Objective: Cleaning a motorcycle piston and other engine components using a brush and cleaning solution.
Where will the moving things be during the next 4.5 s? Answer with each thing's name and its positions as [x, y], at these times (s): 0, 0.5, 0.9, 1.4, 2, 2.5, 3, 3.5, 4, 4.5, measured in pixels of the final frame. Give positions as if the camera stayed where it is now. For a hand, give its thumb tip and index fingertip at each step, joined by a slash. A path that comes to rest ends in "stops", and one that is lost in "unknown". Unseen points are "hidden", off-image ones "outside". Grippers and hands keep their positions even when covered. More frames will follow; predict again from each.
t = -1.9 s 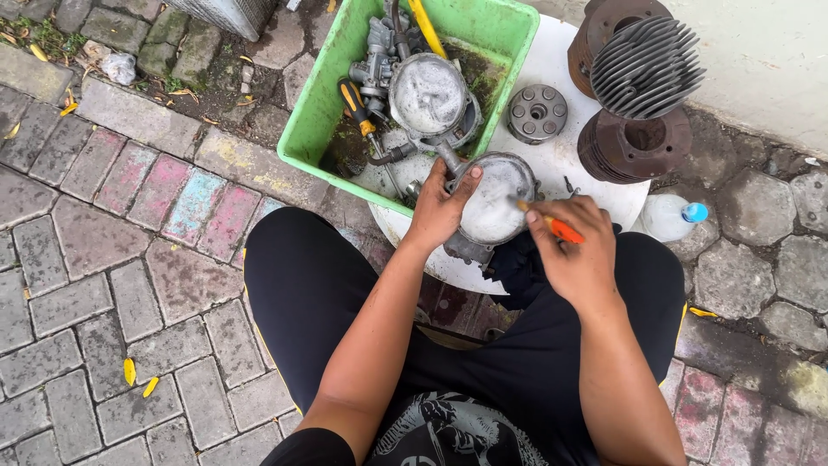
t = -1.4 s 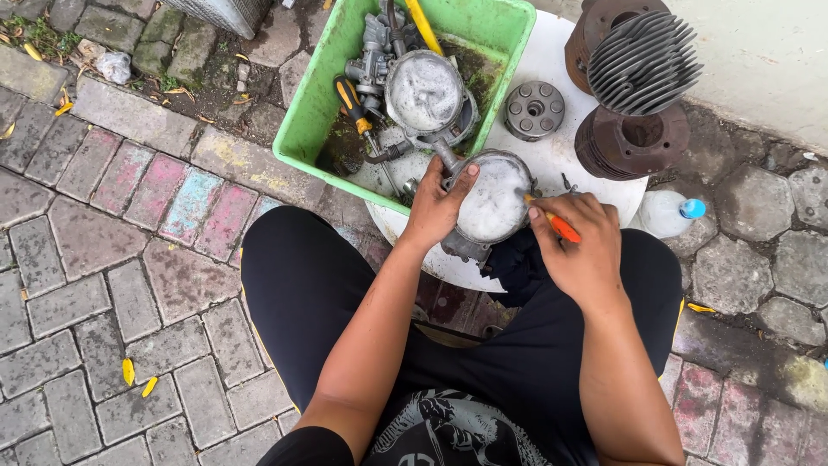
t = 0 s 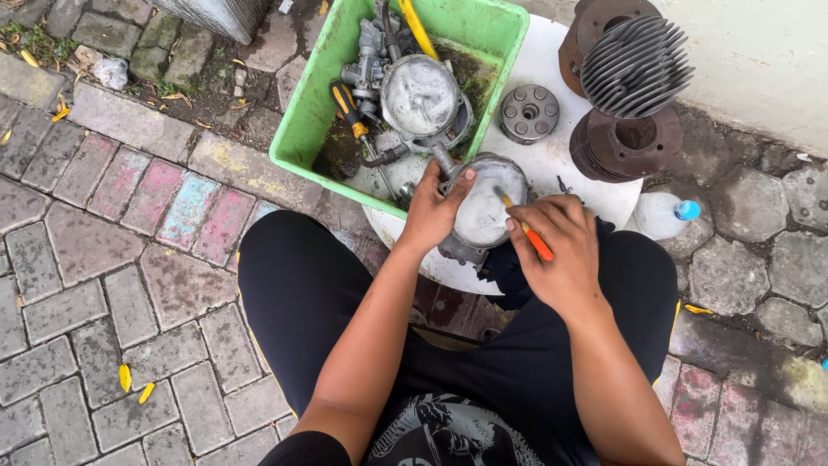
small brush with orange-tipped wooden handle: [524, 224] [525, 231] [528, 224] [533, 218] [518, 234] [523, 230] [523, 228] [527, 225] [525, 227] [506, 227]
right hand: [508, 226]/[503, 224] [515, 221]/[509, 216] [512, 225]/[508, 217] [522, 220]/[517, 215] [511, 225]/[503, 224] [517, 222]/[508, 220] [516, 220]/[507, 215] [518, 218]/[510, 215] [516, 218]/[508, 210] [497, 219]/[492, 210]

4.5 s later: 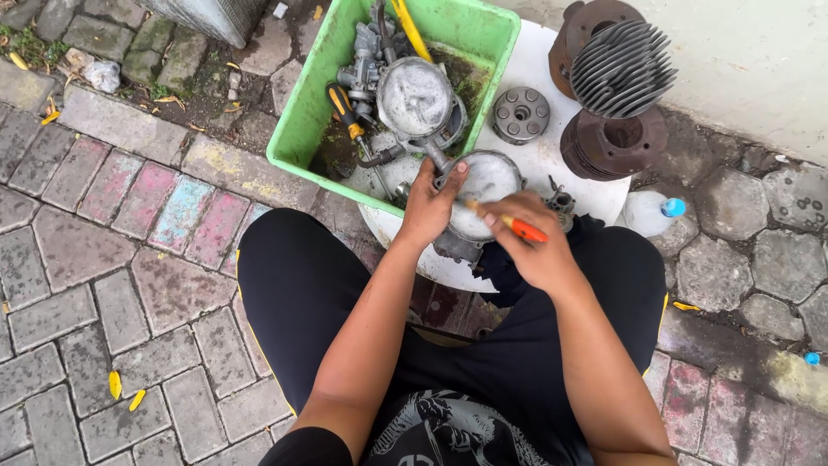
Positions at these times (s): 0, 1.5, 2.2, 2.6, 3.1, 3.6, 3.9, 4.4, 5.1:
round metal engine cover with pipe stub: [483, 194] [528, 153] [490, 93] [492, 83] [473, 80] [478, 116] [466, 110] [458, 108] [459, 106]
small brush with orange-tipped wooden handle: [501, 219] [580, 130] [561, 122] [557, 122] [550, 124] [542, 141] [542, 122] [512, 142] [531, 122]
left hand: [461, 158]/[456, 158] [513, 90]/[525, 110] [478, 33]/[470, 54] [471, 21]/[461, 44] [448, 30]/[444, 48] [468, 61]/[460, 73] [452, 53]/[447, 70] [442, 54]/[435, 67] [447, 64]/[437, 72]
right hand: [492, 211]/[487, 203] [554, 132]/[554, 127] [537, 110]/[539, 117] [534, 110]/[530, 113] [518, 125]/[521, 127] [515, 150]/[512, 139] [515, 136]/[511, 125] [492, 145]/[487, 143] [508, 125]/[504, 114]

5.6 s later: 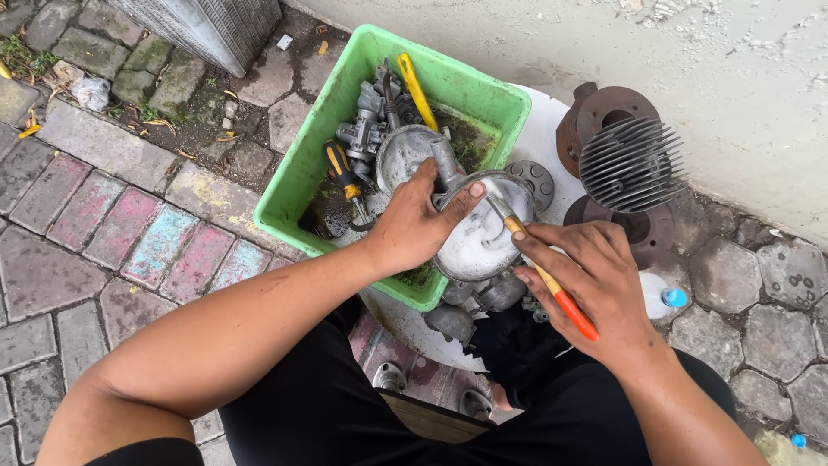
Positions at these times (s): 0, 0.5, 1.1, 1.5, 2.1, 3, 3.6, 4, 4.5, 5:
round metal engine cover with pipe stub: [481, 227] [488, 232] [495, 234] [488, 220] [478, 209] [487, 223] [488, 227] [492, 228] [486, 226] [490, 222]
small brush with orange-tipped wooden handle: [540, 265] [580, 270] [504, 303] [555, 258] [567, 250] [512, 296] [515, 289] [554, 255] [567, 271] [546, 280]
left hand: [478, 182]/[461, 179] [478, 185]/[469, 188] [477, 170]/[454, 200] [483, 169]/[468, 180] [474, 165]/[454, 165] [480, 164]/[470, 169] [489, 167]/[474, 175] [485, 162]/[476, 175] [482, 164]/[470, 172] [486, 162]/[472, 166]
right hand: [521, 262]/[514, 236] [561, 250]/[561, 261] [478, 316]/[474, 284] [534, 247]/[531, 227] [544, 239]/[546, 226] [485, 292]/[474, 273] [489, 286]/[477, 266] [527, 255]/[520, 232] [537, 271]/[523, 252] [518, 281]/[504, 260]

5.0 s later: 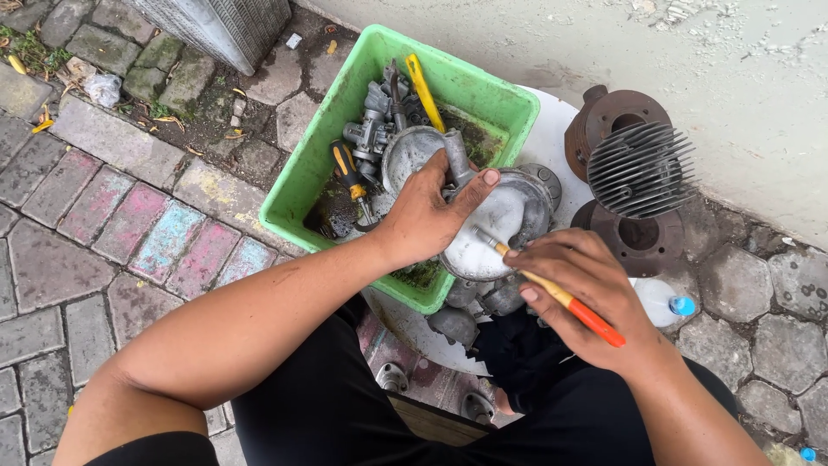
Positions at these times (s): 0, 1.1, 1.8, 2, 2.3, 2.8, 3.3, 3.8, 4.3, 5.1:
round metal engine cover with pipe stub: [493, 225] [498, 223] [498, 224] [495, 220] [494, 210] [489, 205] [491, 209] stops
small brush with orange-tipped wooden handle: [549, 286] [534, 264] [570, 283] [583, 252] [581, 253] [572, 260] [567, 269] [542, 278] [544, 286] [573, 259]
left hand: [490, 165]/[476, 169] [492, 161]/[480, 170] [491, 161]/[481, 170] [493, 162]/[477, 167] [485, 153]/[472, 159] [482, 150]/[464, 155] [488, 153]/[467, 155] [494, 156]/[471, 159] [493, 168]/[471, 168] [493, 167]/[471, 166]
right hand: [520, 286]/[506, 265] [517, 267]/[506, 243] [539, 276]/[526, 264] [554, 246]/[548, 227] [555, 249]/[550, 226] [545, 253]/[538, 232] [542, 255]/[533, 247] [520, 268]/[514, 260] [522, 271]/[517, 265] [552, 250]/[545, 238]

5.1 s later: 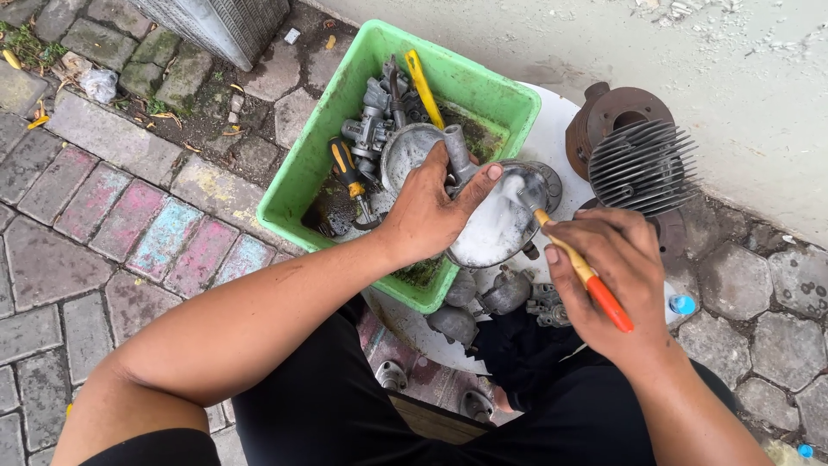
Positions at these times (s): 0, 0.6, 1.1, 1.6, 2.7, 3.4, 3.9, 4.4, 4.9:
round metal engine cover with pipe stub: [494, 215] [503, 226] [507, 216] [500, 215] [494, 205] [492, 183] [500, 194] [469, 188] [363, 165]
small brush with orange-tipped wooden handle: [574, 260] [572, 263] [582, 254] [585, 250] [573, 261] [551, 260] [585, 232] [615, 218] [520, 222]
left hand: [493, 167]/[471, 165] [506, 175]/[484, 169] [501, 162]/[480, 162] [502, 168]/[477, 165] [492, 153]/[471, 150] [471, 135]/[453, 139] [478, 143]/[464, 147] [453, 148]/[435, 150] [332, 129]/[323, 132]
right hand: [554, 251]/[546, 238] [548, 254]/[539, 239] [556, 246]/[549, 233] [559, 247]/[551, 229] [551, 248]/[548, 245] [533, 245]/[517, 243] [588, 223]/[567, 213] [636, 216]/[603, 205] [530, 215]/[505, 215]

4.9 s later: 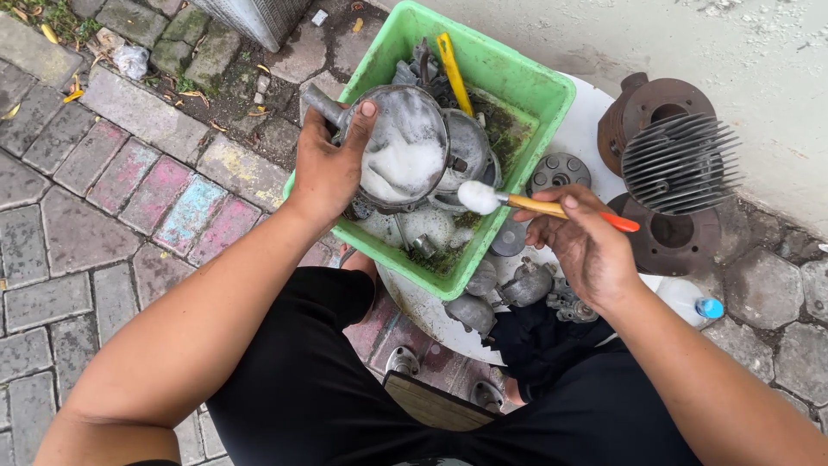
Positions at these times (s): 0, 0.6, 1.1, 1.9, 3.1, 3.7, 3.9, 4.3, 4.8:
round metal engine cover with pipe stub: [396, 145] [414, 145] [450, 149] [479, 168] [505, 164] [470, 145] [419, 116] [410, 122] [427, 132]
small brush with orange-tipped wooden handle: [552, 210] [516, 261] [545, 224] [651, 247] [554, 247] [620, 200] [578, 199] [535, 216] [594, 212]
left hand: [369, 106]/[358, 109] [384, 107]/[371, 109] [426, 108]/[411, 105] [471, 126]/[448, 128] [495, 121]/[468, 118] [441, 94]/[429, 85] [390, 77]/[380, 78] [382, 83]/[369, 73] [402, 90]/[387, 96]
right hand: [564, 203]/[537, 202] [511, 274]/[504, 262] [549, 211]/[536, 221] [645, 244]/[646, 233] [545, 232]/[527, 232] [649, 199]/[615, 188] [584, 201]/[562, 187] [531, 226]/[520, 213] [588, 207]/[575, 206]

